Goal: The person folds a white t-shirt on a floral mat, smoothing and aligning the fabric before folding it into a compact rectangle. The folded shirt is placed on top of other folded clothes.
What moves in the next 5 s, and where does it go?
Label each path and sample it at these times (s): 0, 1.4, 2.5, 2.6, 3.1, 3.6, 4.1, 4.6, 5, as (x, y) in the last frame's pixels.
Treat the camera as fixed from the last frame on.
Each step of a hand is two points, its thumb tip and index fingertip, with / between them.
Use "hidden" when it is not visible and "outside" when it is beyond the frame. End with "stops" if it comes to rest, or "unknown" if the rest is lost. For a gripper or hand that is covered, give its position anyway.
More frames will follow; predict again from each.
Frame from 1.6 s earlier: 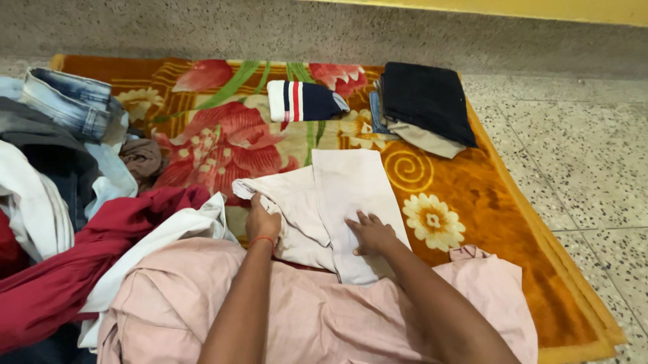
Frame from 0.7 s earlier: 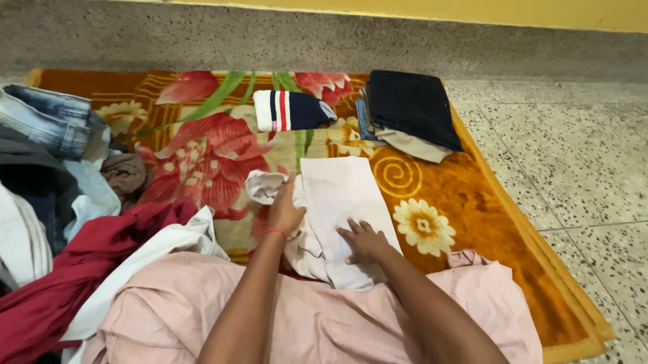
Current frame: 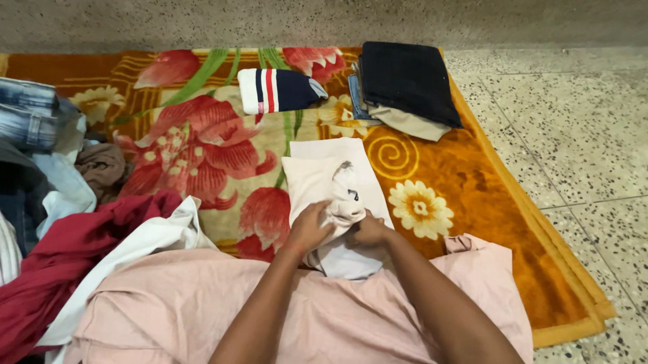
white t-shirt: (334, 205) (340, 220) (338, 222) (339, 223) (339, 221) (340, 219) (340, 219) (347, 220) (346, 218)
left hand: (334, 228)/(330, 202) (315, 232)/(298, 205) (327, 254)/(314, 220) (326, 255)/(312, 219) (327, 253)/(308, 214) (328, 250)/(309, 212) (328, 252)/(309, 214) (329, 240)/(311, 223) (326, 231)/(323, 229)
right hand: (346, 245)/(343, 220) (363, 205)/(372, 203) (364, 198)/(374, 172) (347, 197)/(351, 171) (350, 202)/(369, 181) (329, 216)/(343, 189) (333, 242)/(331, 214) (377, 223)/(391, 221) (372, 230)/(374, 230)

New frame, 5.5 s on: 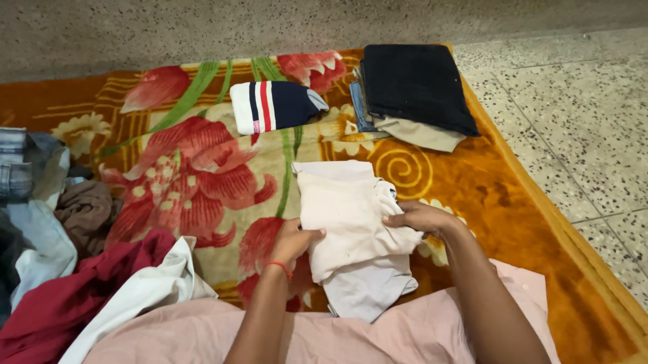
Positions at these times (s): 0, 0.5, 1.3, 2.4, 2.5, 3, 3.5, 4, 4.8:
white t-shirt: (354, 231) (351, 185) (344, 220) (357, 229) (354, 228) (351, 231) (356, 237) (325, 211) (306, 199)
left hand: (323, 230)/(322, 223) (309, 209)/(311, 200) (324, 238)/(321, 195) (329, 229)/(322, 203) (332, 227)/(321, 204) (334, 221)/(319, 200) (337, 239)/(326, 225) (307, 223)/(296, 208) (293, 206)/(294, 199)
right hand: (386, 221)/(385, 218) (396, 194)/(389, 197) (354, 233)/(360, 190) (322, 230)/(325, 202) (319, 234)/(324, 204) (352, 213)/(369, 193) (374, 239)/(374, 230) (345, 219)/(353, 201) (328, 203)/(331, 190)

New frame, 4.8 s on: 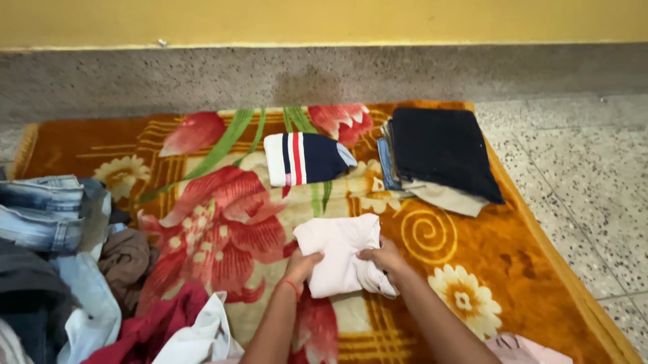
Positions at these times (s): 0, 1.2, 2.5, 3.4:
white t-shirt: (340, 254) (309, 167) (300, 147) (300, 147)
left hand: (322, 254)/(321, 245) (310, 191)/(293, 171) (299, 319)/(289, 280) outside/(94, 344)
right hand: (359, 255)/(361, 240) (312, 193)/(316, 174) (316, 292)/(317, 267) outside/(185, 325)

